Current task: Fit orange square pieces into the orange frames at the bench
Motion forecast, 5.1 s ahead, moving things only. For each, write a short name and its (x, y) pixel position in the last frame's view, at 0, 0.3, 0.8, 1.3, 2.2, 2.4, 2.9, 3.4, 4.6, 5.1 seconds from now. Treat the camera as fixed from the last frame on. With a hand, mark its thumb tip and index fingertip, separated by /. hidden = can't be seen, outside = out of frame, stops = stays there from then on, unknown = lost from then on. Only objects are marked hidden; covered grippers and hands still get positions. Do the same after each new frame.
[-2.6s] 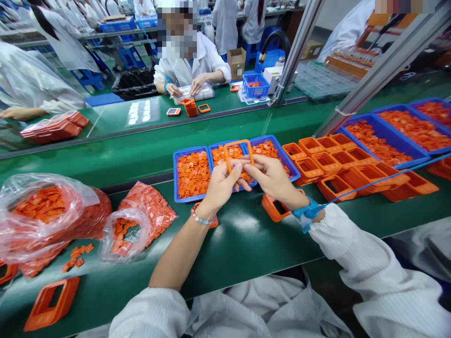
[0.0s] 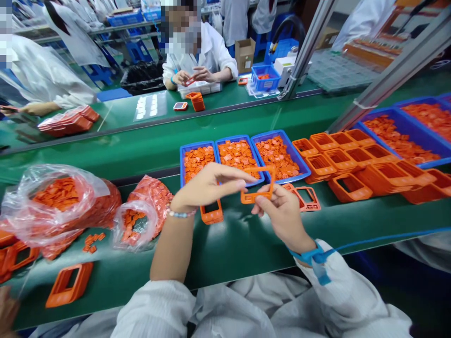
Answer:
orange plastic frame: (258, 185) (236, 198) (237, 195) (243, 191) (244, 191) (243, 193) (240, 198) stops
left hand: (246, 179)/(253, 177) (209, 165)/(208, 163) (211, 170)/(211, 170) (235, 191)/(235, 190) (230, 201)/(239, 199) (229, 203)/(239, 201) (237, 207)/(234, 200) (239, 208)/(238, 211) (231, 199)/(241, 205) (227, 199)/(242, 201)
right hand: (252, 197)/(255, 196) (234, 207)/(237, 207) (237, 202)/(239, 203) (245, 197)/(239, 196) (250, 195)/(242, 197) (248, 196)/(240, 199) (244, 204)/(237, 206) (241, 207)/(239, 209) (251, 198)/(239, 208) (252, 197)/(239, 209)

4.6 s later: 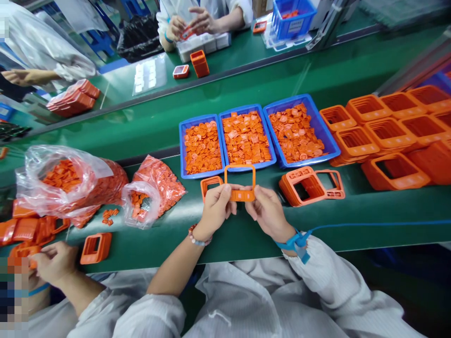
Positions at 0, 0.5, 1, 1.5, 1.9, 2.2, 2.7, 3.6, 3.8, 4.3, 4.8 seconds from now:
orange plastic frame: (240, 183) (240, 184) (241, 182) (235, 190) (208, 190) (213, 190) stops
left hand: (231, 185)/(244, 191) (226, 185)/(246, 186) (219, 187)/(225, 174) (234, 212)/(231, 198) (208, 207)/(206, 197) (213, 206)/(211, 197) (214, 208)/(211, 196) (215, 205)/(230, 183) (216, 202)/(233, 184) (218, 203)/(234, 186) (224, 206)/(223, 168)
right hand: (255, 185)/(241, 195) (256, 184)/(241, 196) (256, 184)/(239, 193) (248, 190)/(235, 200) (252, 187)/(238, 196) (252, 187)/(239, 198) (251, 188)/(239, 198) (246, 197)/(239, 200) (245, 197)/(239, 200) (244, 200)/(239, 201) (230, 241)/(222, 245)

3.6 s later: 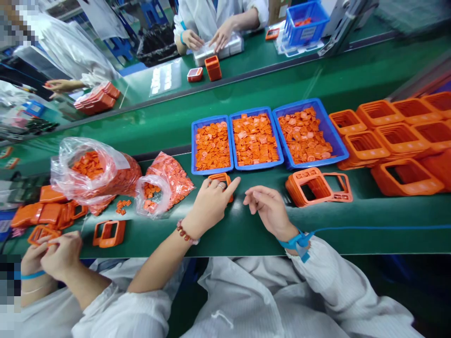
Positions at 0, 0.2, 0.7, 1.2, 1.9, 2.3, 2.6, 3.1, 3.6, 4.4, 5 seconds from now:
orange plastic frame: (338, 187) (338, 187) (338, 187) (338, 187) (336, 186) (370, 176) (306, 148) (232, 118) (238, 121) (248, 132) (256, 137)
left hand: (222, 200)/(237, 180) (223, 198)/(240, 182) (225, 199)/(241, 184) (233, 196)/(234, 162) (235, 171)/(238, 147) (248, 167)/(253, 151) (282, 175)/(289, 154) (233, 136)/(236, 133) (239, 139)/(242, 136) (249, 136)/(249, 145) (256, 139)/(256, 149)
right hand: (252, 192)/(246, 195) (252, 192)/(246, 195) (251, 195)/(246, 196) (239, 224)/(232, 227) (336, 196)/(319, 172) (360, 188)/(349, 158) (297, 171)/(290, 127) (296, 135)/(292, 134) (293, 138)/(293, 137) (288, 130)/(292, 131) (259, 147)/(261, 152)

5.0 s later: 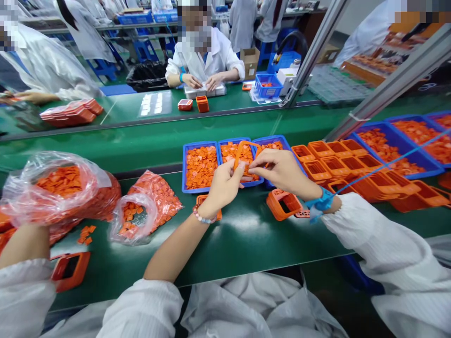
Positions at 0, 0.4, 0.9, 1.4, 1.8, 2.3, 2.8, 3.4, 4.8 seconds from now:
orange plastic frame: (247, 161) (233, 150) (220, 142) (227, 150) (232, 153) (236, 147) (251, 150) (252, 157) (254, 168)
left hand: (248, 162)/(247, 170) (247, 164)/(238, 159) (229, 158)/(224, 153) (232, 160)/(231, 155) (234, 156)/(239, 159) (239, 155)/(241, 155) (198, 164)/(198, 162) (199, 170)/(198, 167) (251, 176)/(248, 169)
right hand: (250, 168)/(251, 172) (237, 161)/(242, 153) (242, 168)/(240, 167) (245, 154)/(241, 154) (238, 167)/(232, 167) (240, 162)/(238, 142) (247, 155)/(248, 168) (248, 162)/(249, 172) (253, 168)/(250, 178)

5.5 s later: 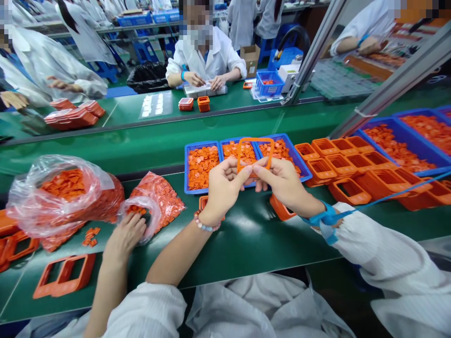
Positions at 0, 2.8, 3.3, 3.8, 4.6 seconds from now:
left hand: (257, 167)/(246, 168) (256, 171)/(247, 170) (259, 168)/(247, 171) (249, 161)/(252, 174) (248, 161)/(253, 174)

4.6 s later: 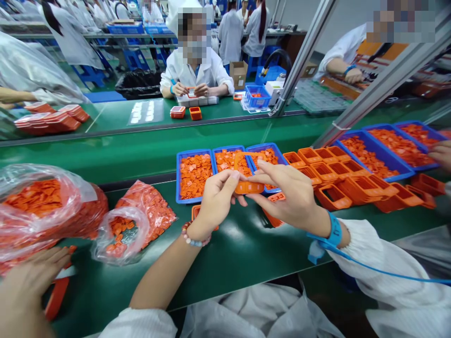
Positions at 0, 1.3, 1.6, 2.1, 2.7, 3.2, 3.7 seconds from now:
orange plastic frame: (247, 175) (232, 190) (203, 214) (208, 209) hidden hidden hidden
stack of orange frames: (202, 219) (202, 219) (202, 219) (204, 216) (218, 232) (239, 242) (239, 241)
left hand: (243, 171)/(247, 183) (202, 154)/(205, 156) (187, 155)/(191, 158) (190, 157)/(193, 160) (200, 158)/(202, 159) (204, 161)/(205, 162) (203, 162)/(205, 161)
right hand: (253, 189)/(255, 162) (230, 208)/(224, 204) (208, 229)/(197, 227) (204, 230)/(202, 233) (222, 245)/(208, 246) (231, 259)/(225, 252) (226, 263)/(224, 258)

